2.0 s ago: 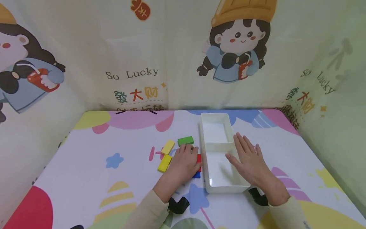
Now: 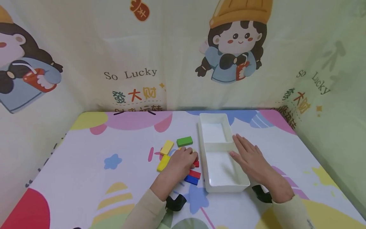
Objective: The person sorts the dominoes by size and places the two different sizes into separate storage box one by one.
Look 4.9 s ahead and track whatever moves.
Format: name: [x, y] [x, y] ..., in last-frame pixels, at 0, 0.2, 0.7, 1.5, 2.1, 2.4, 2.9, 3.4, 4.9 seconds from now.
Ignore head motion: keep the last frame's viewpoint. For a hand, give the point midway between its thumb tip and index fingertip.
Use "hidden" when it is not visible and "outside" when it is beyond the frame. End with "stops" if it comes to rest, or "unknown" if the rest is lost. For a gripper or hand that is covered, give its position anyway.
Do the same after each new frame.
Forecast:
small red domino: [196, 162] [197, 159] [198, 153] [226, 178] hidden hidden hidden [215, 185] [215, 185]
left hand: [196, 164] [197, 162] [200, 157] [228, 182] [224, 187] [228, 186] [229, 184] [215, 163] [199, 182]

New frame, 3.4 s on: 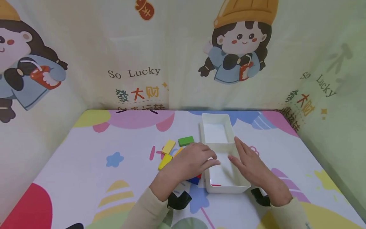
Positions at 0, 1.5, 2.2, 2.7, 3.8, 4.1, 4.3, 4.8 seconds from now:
small red domino: [198, 176] [196, 174] [198, 168] [198, 166] [211, 157] [218, 163] [223, 167] hidden
left hand: [217, 163] [200, 181] [200, 169] [200, 167] [213, 159] [221, 165] [224, 169] [223, 174]

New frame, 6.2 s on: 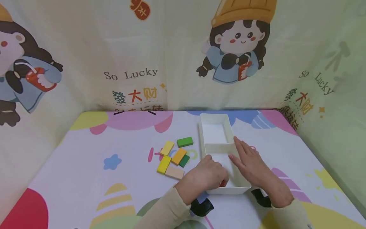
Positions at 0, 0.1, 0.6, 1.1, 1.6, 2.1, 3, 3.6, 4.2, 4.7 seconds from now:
small blue domino: [194, 179] [194, 179] [194, 179] [194, 179] [194, 179] [194, 179] [194, 179] [195, 178] [195, 165] [208, 162]
left hand: [220, 188] [220, 188] [219, 188] [222, 184] [212, 165] [195, 156] [195, 179] [196, 183] [197, 168] [210, 163]

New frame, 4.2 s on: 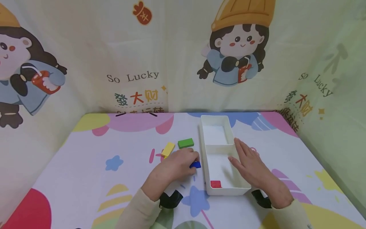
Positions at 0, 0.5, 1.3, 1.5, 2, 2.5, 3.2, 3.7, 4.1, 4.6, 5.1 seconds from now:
small blue domino: [195, 165] [208, 161] [222, 170] [220, 172] hidden hidden [215, 178] stops
left hand: [197, 169] [210, 164] [222, 172] [221, 175] [220, 182] [222, 173] [194, 154] [190, 167] [193, 169] [194, 172] [201, 169]

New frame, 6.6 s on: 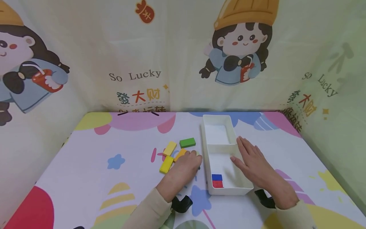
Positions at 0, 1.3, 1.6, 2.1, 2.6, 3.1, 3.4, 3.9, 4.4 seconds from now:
small dark green domino: hidden [203, 155] [215, 156] [224, 164] [221, 167] [218, 170] stops
left hand: [198, 167] [204, 158] [217, 159] [226, 165] [225, 170] [222, 171] [224, 166] [206, 157] [183, 147]

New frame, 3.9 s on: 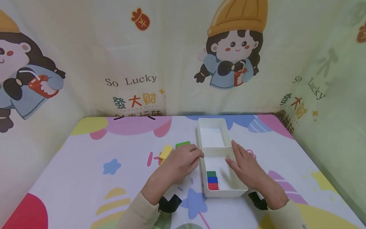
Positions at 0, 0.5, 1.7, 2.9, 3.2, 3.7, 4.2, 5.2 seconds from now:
large pale yellow domino: [166, 152] hidden [168, 150] [169, 150] [169, 150] [171, 149] [170, 150] [177, 142]
left hand: [202, 159] [179, 149] [168, 150] [170, 149] [170, 149] [172, 149] [171, 150] [178, 143]

